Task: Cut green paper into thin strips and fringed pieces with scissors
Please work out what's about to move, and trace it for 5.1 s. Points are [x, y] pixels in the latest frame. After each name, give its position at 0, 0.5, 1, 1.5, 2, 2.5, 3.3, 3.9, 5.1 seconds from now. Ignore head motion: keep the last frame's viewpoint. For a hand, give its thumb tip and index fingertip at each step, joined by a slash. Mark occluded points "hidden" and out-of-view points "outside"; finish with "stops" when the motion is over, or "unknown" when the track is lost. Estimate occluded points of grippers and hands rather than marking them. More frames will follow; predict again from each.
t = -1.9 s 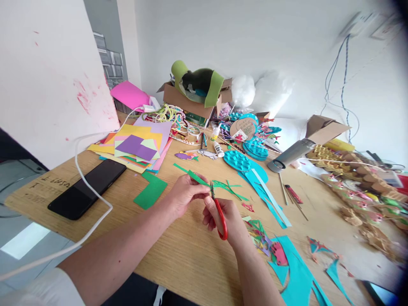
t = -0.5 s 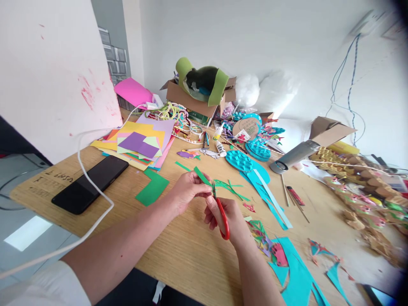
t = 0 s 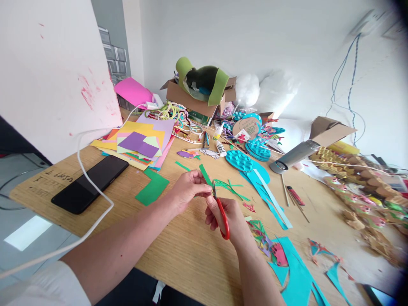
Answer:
green paper strip: [205, 175] [206, 175] [209, 176] [211, 176] [211, 176] [214, 176] [219, 179] [221, 180] [224, 187]

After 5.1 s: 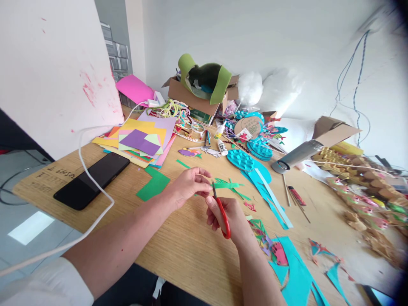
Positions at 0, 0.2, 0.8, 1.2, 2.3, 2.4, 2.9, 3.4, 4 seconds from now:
green paper strip: [226, 185] [227, 187] [228, 195] [227, 198] stops

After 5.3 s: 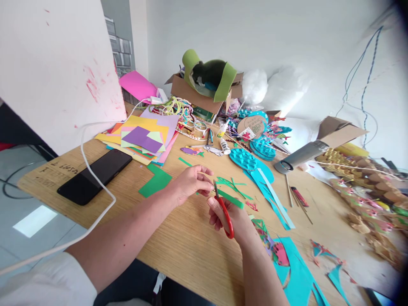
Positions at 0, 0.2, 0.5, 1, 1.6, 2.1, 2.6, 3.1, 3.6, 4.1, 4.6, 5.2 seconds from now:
red-handled scissors: [224, 210] [224, 210] [224, 210] [223, 210] [224, 210] [223, 210] [223, 210] [224, 210] [232, 205] [215, 207] [229, 201] [238, 198]
green paper strip: [230, 199] [230, 199] [230, 199] [230, 199] [230, 199] [230, 199] [230, 199] [230, 199] [205, 198] [203, 194] [216, 183] [220, 181]
left hand: [215, 188]/[213, 175] [214, 187]/[212, 175] [214, 187]/[212, 175] [214, 187]/[212, 175] [216, 186]/[213, 175] [215, 188]/[213, 175] [216, 188]/[213, 175] [216, 188]/[213, 175] [203, 189]/[204, 181] [192, 182]/[196, 178] [193, 186]/[198, 183] [207, 176]/[205, 171]
right hand: [203, 201]/[212, 216] [203, 201]/[213, 217] [203, 202]/[212, 217] [202, 203]/[211, 216] [203, 201]/[213, 217] [203, 202]/[211, 215] [204, 202]/[210, 214] [203, 202]/[215, 217] [215, 190]/[219, 210] [217, 201]/[213, 202] [224, 192]/[224, 192] [223, 190]/[225, 188]

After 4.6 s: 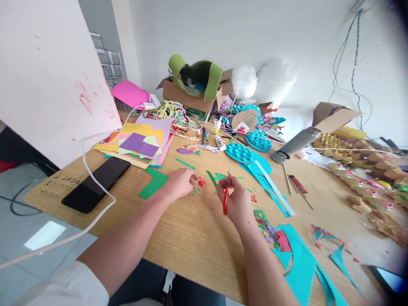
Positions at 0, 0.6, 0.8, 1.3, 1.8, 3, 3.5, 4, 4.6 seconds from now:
red-handled scissors: [226, 195] [234, 191] [234, 193] [238, 193] [236, 192] [234, 193] [234, 192] [232, 193] [217, 202]
green paper strip: [212, 179] [216, 177] [213, 177] [207, 177] [204, 181] [208, 181] [207, 180] [204, 172] [197, 166]
left hand: [191, 184]/[197, 182] [204, 173]/[201, 169] [215, 177]/[210, 178] [211, 168]/[209, 175] [215, 185]/[214, 184] [214, 181]/[212, 181] [209, 165]/[212, 181] [215, 182]/[211, 183] [209, 169]/[206, 174]
right hand: [221, 187]/[221, 187] [220, 185]/[222, 183] [216, 185]/[219, 184] [224, 178]/[222, 182] [217, 182]/[220, 184] [218, 184]/[221, 180] [216, 184]/[220, 182] [213, 183]/[216, 183] [201, 191]/[206, 208]

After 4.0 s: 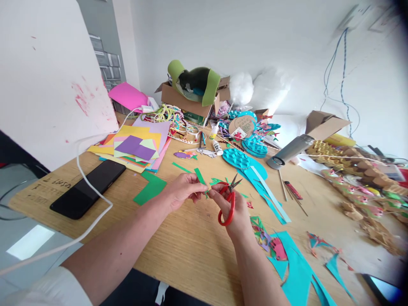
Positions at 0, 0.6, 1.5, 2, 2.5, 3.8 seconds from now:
red-handled scissors: [228, 200] [213, 208] stops
green paper strip: [201, 178] [194, 172] [196, 177] stops
left hand: [211, 188]/[208, 189] [206, 175]/[203, 180] [209, 182]/[206, 185] [210, 184]/[207, 186] [209, 185]/[206, 187] [208, 186]/[205, 189]
right hand: [209, 189]/[212, 189] [197, 197]/[201, 214] stops

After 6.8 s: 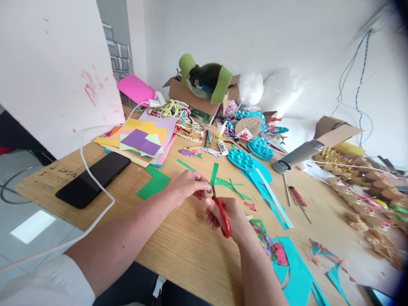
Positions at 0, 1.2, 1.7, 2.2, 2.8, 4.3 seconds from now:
green paper strip: [214, 174] [219, 180] [222, 181] [224, 186] [225, 191] [222, 200]

